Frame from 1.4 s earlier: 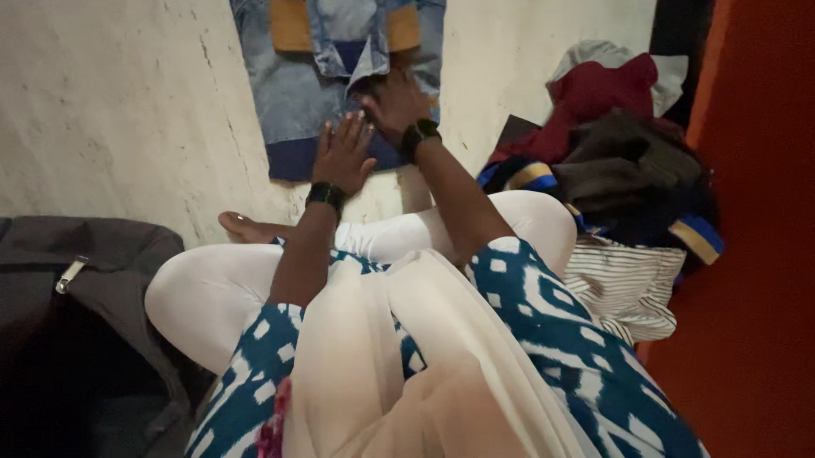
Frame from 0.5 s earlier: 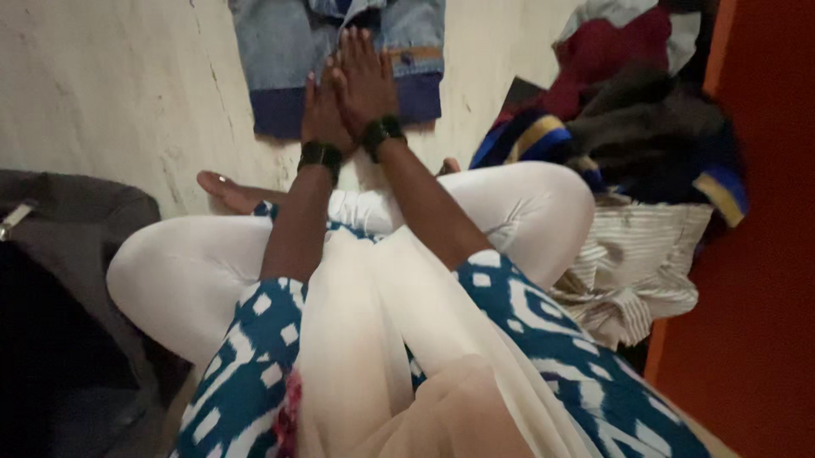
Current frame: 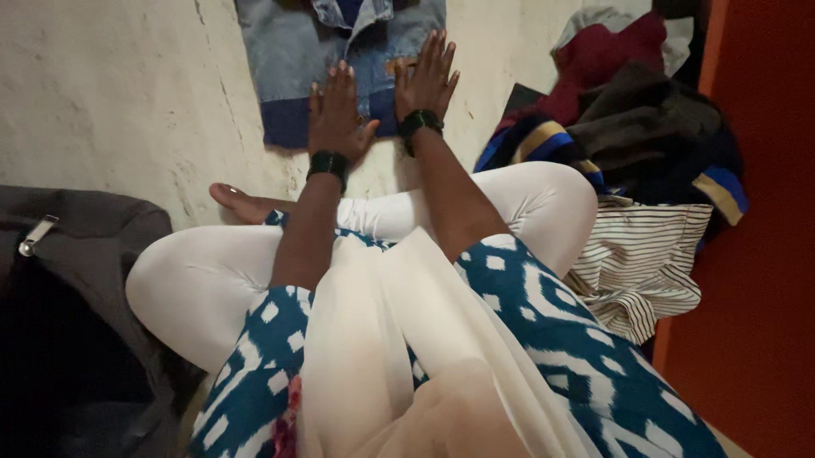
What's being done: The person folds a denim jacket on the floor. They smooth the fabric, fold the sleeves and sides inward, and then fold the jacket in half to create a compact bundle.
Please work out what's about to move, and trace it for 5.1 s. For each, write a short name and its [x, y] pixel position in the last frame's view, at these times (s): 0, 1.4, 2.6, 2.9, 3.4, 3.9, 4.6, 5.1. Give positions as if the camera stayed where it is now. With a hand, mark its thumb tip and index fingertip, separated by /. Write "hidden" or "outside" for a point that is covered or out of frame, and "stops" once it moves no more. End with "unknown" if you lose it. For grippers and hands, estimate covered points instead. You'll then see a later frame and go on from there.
blue denim jacket: [344, 53] [340, 21] [326, 16] [330, 3] [339, 2] [340, 1] outside outside
left hand: [377, 123]/[347, 70] [286, 4]/outside [357, 89]/[355, 49] [359, 81]/[357, 37] [358, 81]/[353, 36] [337, 38]/outside outside [338, 28]/outside
right hand: [399, 62]/[432, 32] [363, 76]/[381, 33] outside outside [362, 56]/[379, 18] [365, 52]/[379, 12] [360, 33]/outside [346, 26]/outside

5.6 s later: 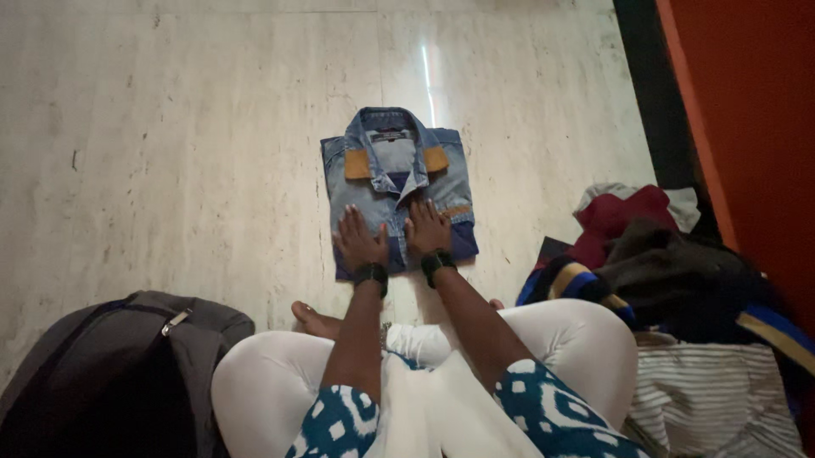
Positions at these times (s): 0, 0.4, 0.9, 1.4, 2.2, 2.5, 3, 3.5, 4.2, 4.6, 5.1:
blue denim jacket: [397, 195] [395, 185] [395, 199] [390, 207] [391, 217] [391, 224] [389, 220] [390, 219] [395, 214] [399, 208] [396, 203]
left hand: [385, 225]/[353, 206] [368, 218]/[335, 199] [375, 237]/[353, 215] [396, 241]/[383, 215] [393, 252]/[373, 225] [425, 280]/[414, 247] [426, 279]/[418, 251] [427, 281]/[419, 251] [408, 261]/[405, 245] [392, 221]/[381, 207] [375, 187]/[357, 163]
right hand: [408, 220]/[415, 199] [430, 207]/[445, 182] [440, 219]/[456, 195] [398, 239]/[403, 211] [445, 225]/[468, 207] [414, 236]/[414, 216] [421, 187]/[431, 168] [438, 201]/[458, 179] [414, 237]/[418, 210] [408, 238]/[421, 210] [407, 235]/[419, 205]

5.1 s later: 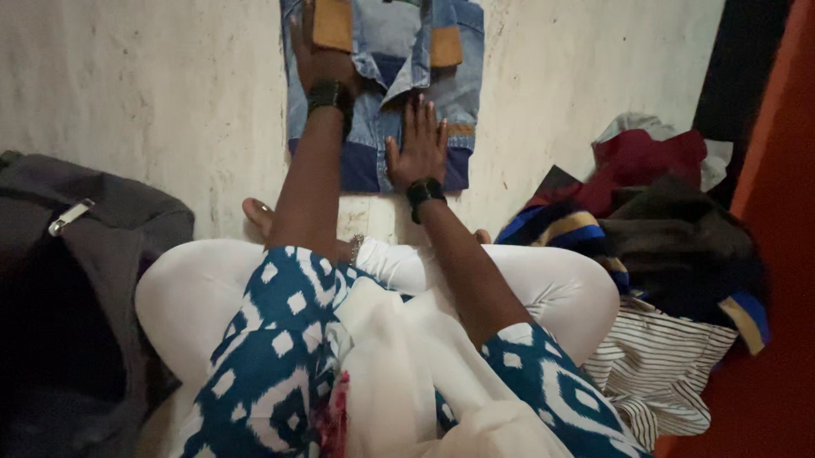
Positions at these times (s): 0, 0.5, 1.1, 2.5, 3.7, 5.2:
blue denim jacket: [382, 87] [380, 85] [380, 109] [377, 101] [388, 99] [389, 110]
left hand: [356, 54]/[334, 6] [284, 58]/[245, 35] [387, 154]/[360, 119] [391, 156]/[372, 111] [382, 122]/[370, 88] [370, 145]/[341, 111]
right hand: [390, 137]/[414, 99] [392, 137]/[413, 101] [392, 154]/[410, 119] [410, 78]/[429, 54] [390, 130]/[405, 98] [448, 132]/[476, 105]

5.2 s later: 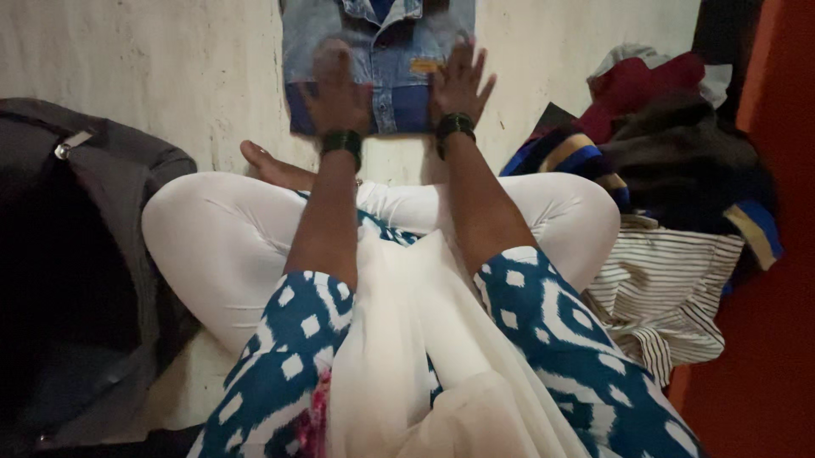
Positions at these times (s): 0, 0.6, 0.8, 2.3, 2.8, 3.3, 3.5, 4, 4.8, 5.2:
blue denim jacket: [377, 50] [379, 60] [375, 68] [380, 71] [381, 66] [380, 66] [379, 63] [384, 63] [383, 56] [384, 64]
left hand: [361, 85]/[330, 51] [377, 88]/[366, 51] [377, 92]/[361, 54] [397, 117]/[392, 77] [399, 117]/[394, 76] [377, 97]/[361, 63] [373, 72]/[359, 58] [366, 57]/[347, 33] [337, 22]/outside [329, 67]/[282, 43]
right hand: [437, 71]/[462, 41] [386, 82]/[395, 42] [387, 79]/[406, 42] [413, 47]/[428, 44] [446, 66]/[478, 43] [395, 93]/[410, 62] [391, 94]/[404, 67] [393, 93]/[407, 65] [395, 94]/[407, 72] [396, 94]/[419, 62]

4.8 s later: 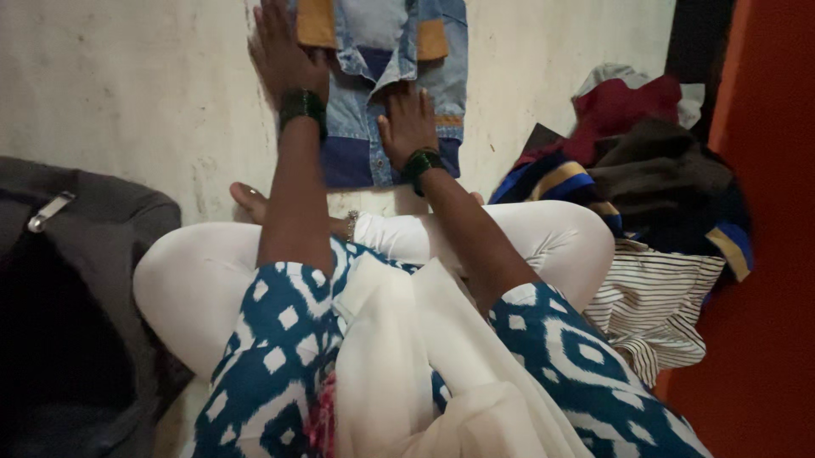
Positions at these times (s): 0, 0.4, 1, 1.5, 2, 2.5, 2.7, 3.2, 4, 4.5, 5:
left hand: [317, 46]/[273, 4] [310, 93]/[259, 72] [359, 122]/[351, 81] [307, 105]/[261, 83] [380, 123]/[364, 79] [333, 109]/[292, 70] [327, 115]/[283, 81] [343, 128]/[297, 96] [365, 126]/[352, 88] [329, 122]/[291, 90] [350, 111]/[325, 72]
right hand: [381, 119]/[392, 95] [382, 119]/[404, 85] [376, 112]/[393, 88] [429, 100]/[467, 81] [381, 111]/[402, 72] [381, 115]/[409, 76] [385, 117]/[420, 79] [396, 115]/[434, 82] [373, 118]/[387, 77] [424, 111]/[460, 90] [386, 111]/[393, 80]

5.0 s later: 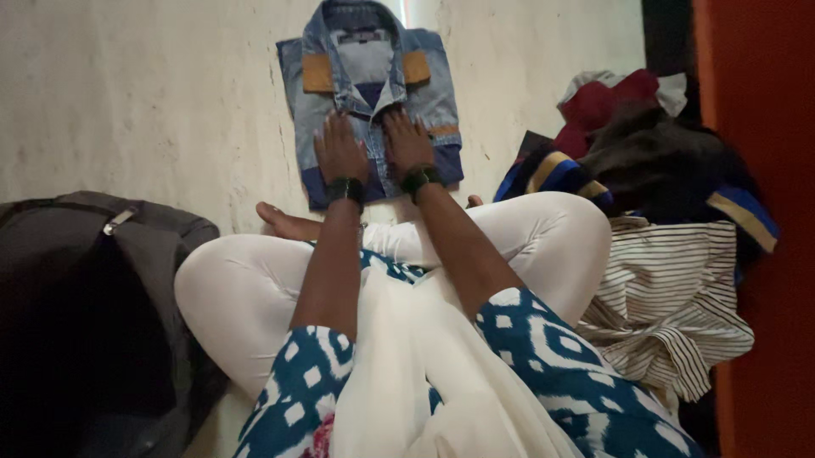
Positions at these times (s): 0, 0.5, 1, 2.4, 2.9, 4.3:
blue denim jacket: [371, 109] [369, 118] [366, 119] [367, 91] [372, 86] [369, 81]
left hand: [362, 141]/[341, 114] [356, 126]/[334, 111] [355, 123]/[332, 109] [321, 103]/[278, 88] [370, 128]/[329, 101] [370, 127]/[359, 104]
right hand: [391, 138]/[395, 115] [390, 115]/[403, 98] [425, 95]/[455, 78] [420, 90]/[450, 68] [387, 128]/[394, 96] [385, 125]/[392, 96]

